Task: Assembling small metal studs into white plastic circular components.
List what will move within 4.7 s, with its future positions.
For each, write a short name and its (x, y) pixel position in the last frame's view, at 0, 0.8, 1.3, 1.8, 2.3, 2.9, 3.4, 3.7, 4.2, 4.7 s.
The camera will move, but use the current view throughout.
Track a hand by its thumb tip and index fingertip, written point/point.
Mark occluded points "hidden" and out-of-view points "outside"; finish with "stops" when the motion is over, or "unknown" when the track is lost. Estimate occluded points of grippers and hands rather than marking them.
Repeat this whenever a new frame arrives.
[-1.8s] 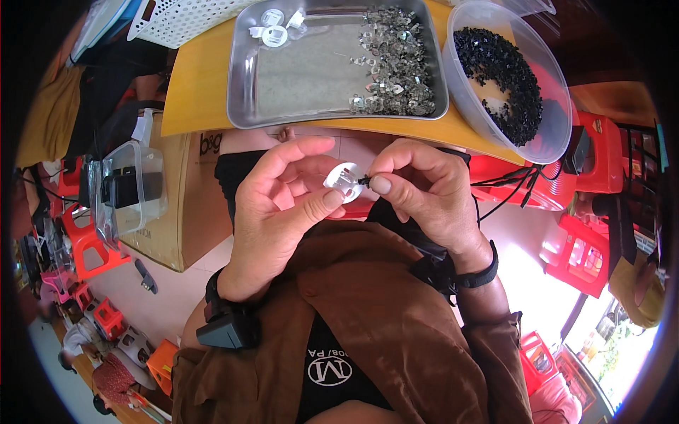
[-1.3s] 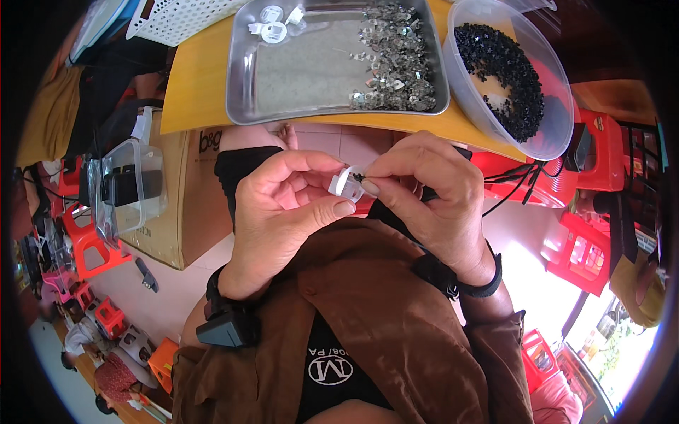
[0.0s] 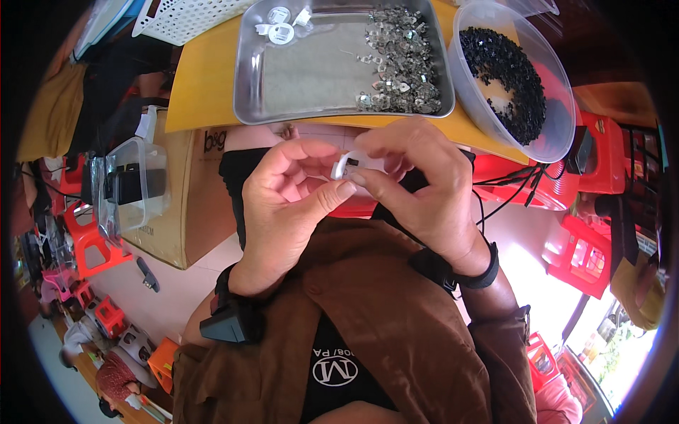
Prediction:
white round plastic component: (345, 167) (364, 163) (367, 171) (365, 158) (362, 166) (356, 157) (352, 161) (348, 160) (344, 169) (337, 143)
left hand: (348, 184)/(334, 150) (350, 173)/(340, 154) (350, 173)/(339, 165) (353, 168)/(351, 148) (343, 175)/(341, 160) (348, 176)/(347, 139) (343, 178)/(342, 145) (341, 164)/(339, 146) (333, 175)/(329, 162) (299, 163)/(299, 152)
right hand: (365, 173)/(370, 155) (374, 168)/(377, 144) (370, 174)/(382, 160) (372, 163)/(368, 141) (367, 168)/(376, 153) (367, 156)/(365, 127) (358, 166)/(358, 136) (356, 171)/(358, 143) (359, 176)/(355, 160) (360, 135)/(345, 122)

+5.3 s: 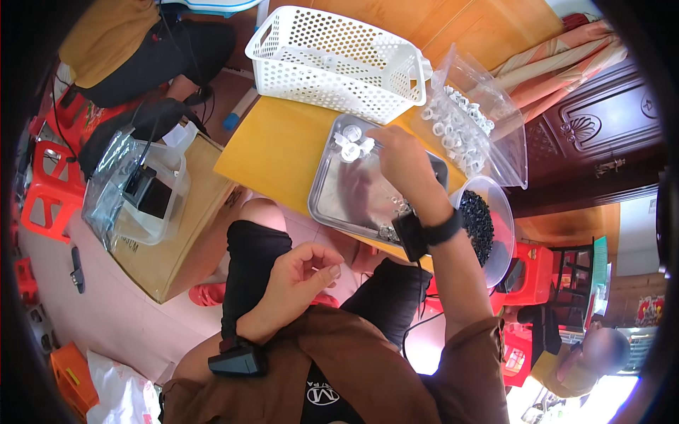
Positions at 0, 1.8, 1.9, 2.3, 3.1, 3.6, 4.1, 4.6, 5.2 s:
white round plastic component: (367, 145) (335, 256) (334, 255) (345, 263) (357, 269) (356, 277) (360, 269) (359, 268) (358, 277)
small metal stud clip: hidden (398, 207) (398, 208) (389, 258) (402, 283) (388, 287) (391, 284) (387, 292) (389, 306)
left hand: (338, 270)/(337, 263) (343, 256)/(350, 249) (342, 255)/(350, 249) (353, 252)/(361, 251) (379, 282)/(381, 260) (380, 281)/(375, 272) (374, 289)/(376, 258) (380, 280)/(385, 257) (375, 269)/(387, 272)
right hand: (383, 151)/(376, 139) (403, 206)/(399, 203) (404, 206)/(400, 203) (392, 254)/(391, 246) (404, 280)/(409, 275) (390, 284)/(392, 278) (392, 282)/(396, 275) (390, 291)/(395, 284) (389, 303)/(397, 295)

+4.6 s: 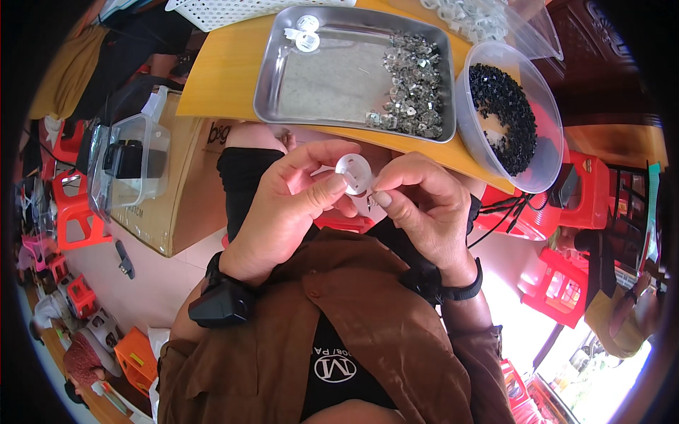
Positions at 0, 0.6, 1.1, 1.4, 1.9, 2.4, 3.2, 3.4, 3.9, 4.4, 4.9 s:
white round plastic component: (353, 174) (354, 186) (360, 195) (361, 187) (361, 187) (350, 178) (347, 177) (353, 182) (353, 180) (356, 174) (359, 177)
small metal stud clip: (370, 197) (364, 216) (360, 200) (362, 191) (362, 188) (357, 185) (349, 180) (354, 184) (356, 189) (355, 177) (357, 181)
left hand: (340, 178)/(356, 147) (332, 163)/(366, 169) (348, 179)/(367, 180) (342, 181)/(362, 168) (347, 181)/(367, 169) (341, 180)/(358, 152) (338, 170)/(352, 156) (346, 172)/(357, 158) (351, 181)/(357, 160) (354, 188)/(359, 150) (355, 189)/(361, 153)
right hand: (375, 196)/(378, 185) (365, 212)/(373, 199) (366, 194)/(367, 180) (371, 188)/(374, 176) (374, 184)/(374, 179) (366, 206)/(360, 175) (385, 200)/(381, 162) (379, 185)/(382, 153) (365, 189)/(371, 174) (378, 182)/(377, 171) (381, 187)/(378, 174)

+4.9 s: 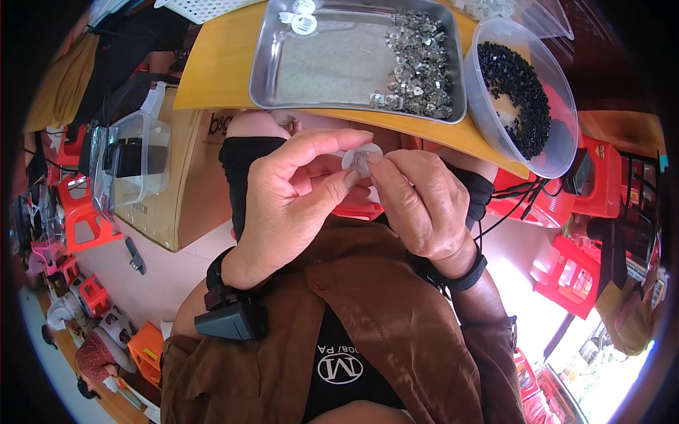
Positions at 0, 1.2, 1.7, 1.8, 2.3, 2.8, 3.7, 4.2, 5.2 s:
white round plastic component: (363, 161) (364, 158) (362, 164) (358, 155) (360, 152) (362, 156) (375, 168) stops
right hand: (388, 171)/(383, 157) (379, 190)/(376, 156) (389, 188)/(374, 157) (383, 181)/(369, 153) (383, 179)/(378, 151) (383, 184)/(375, 153) (397, 195)/(394, 167) (389, 190)/(387, 160) (387, 198)/(396, 162)

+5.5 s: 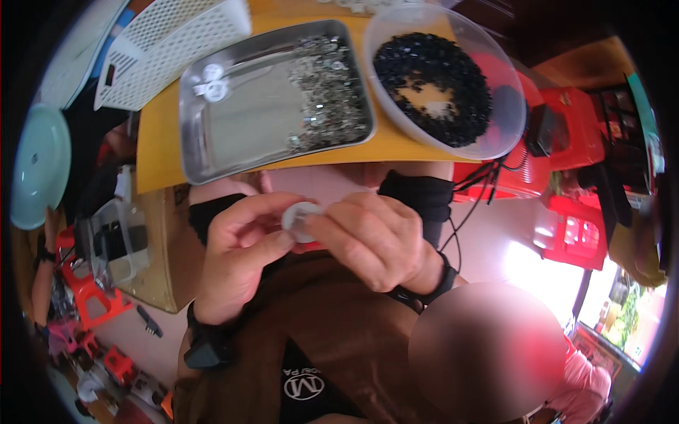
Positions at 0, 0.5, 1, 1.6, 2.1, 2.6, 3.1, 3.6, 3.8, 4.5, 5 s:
white round plastic component: (302, 222) (300, 221) (271, 197) (269, 205) (275, 210) (281, 214) (287, 219) (292, 231) (291, 232) (275, 229) (280, 227)
left hand: (287, 235)/(294, 193) (290, 238)/(295, 199) (259, 211)/(258, 176) (264, 214)/(264, 180) (323, 217)/(338, 205) (326, 222)/(339, 210) (275, 214)/(286, 205) (282, 219)/(297, 210) (278, 220)/(296, 208) (286, 221)/(294, 208) (286, 217)/(295, 208)
right hand: (323, 236)/(318, 216) (321, 227)/(317, 212) (456, 96)/(449, 88) (450, 92)/(447, 81) (342, 206)/(334, 207) (330, 225)/(317, 232) (310, 211)/(296, 186) (303, 219)/(292, 208) (303, 221)/(305, 206) (305, 213)/(299, 203) (305, 215)/(304, 204)

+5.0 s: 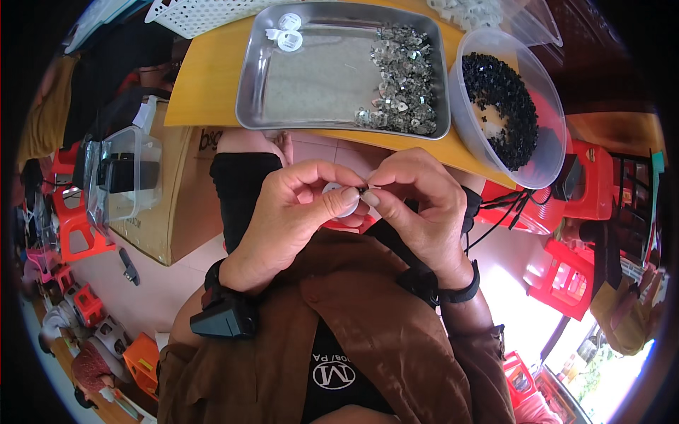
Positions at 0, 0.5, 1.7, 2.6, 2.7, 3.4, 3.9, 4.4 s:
white round plastic component: (341, 199) (331, 185) (358, 192) (361, 192) (362, 191) (359, 176) stops
small metal stud clip: hidden hidden (362, 198) (365, 199) (366, 199) (359, 183) (361, 191) hidden
small black plastic insert: (363, 190) (368, 184) (368, 186) (368, 185) (368, 185) (358, 172) (360, 184) hidden
left hand: (353, 191)/(360, 184) (337, 173)/(333, 159) (351, 205)/(357, 172) (358, 209)/(361, 178) (358, 209)/(361, 177) (349, 188)/(351, 159) (351, 190)/(352, 172) (354, 184)/(350, 174)
right hand: (369, 193)/(375, 183) (372, 188)/(373, 184) (375, 194)/(380, 184) (380, 191)/(382, 185) (380, 189)/(382, 185) (366, 185)/(378, 164) (368, 188)/(378, 173) (363, 184)/(376, 174)

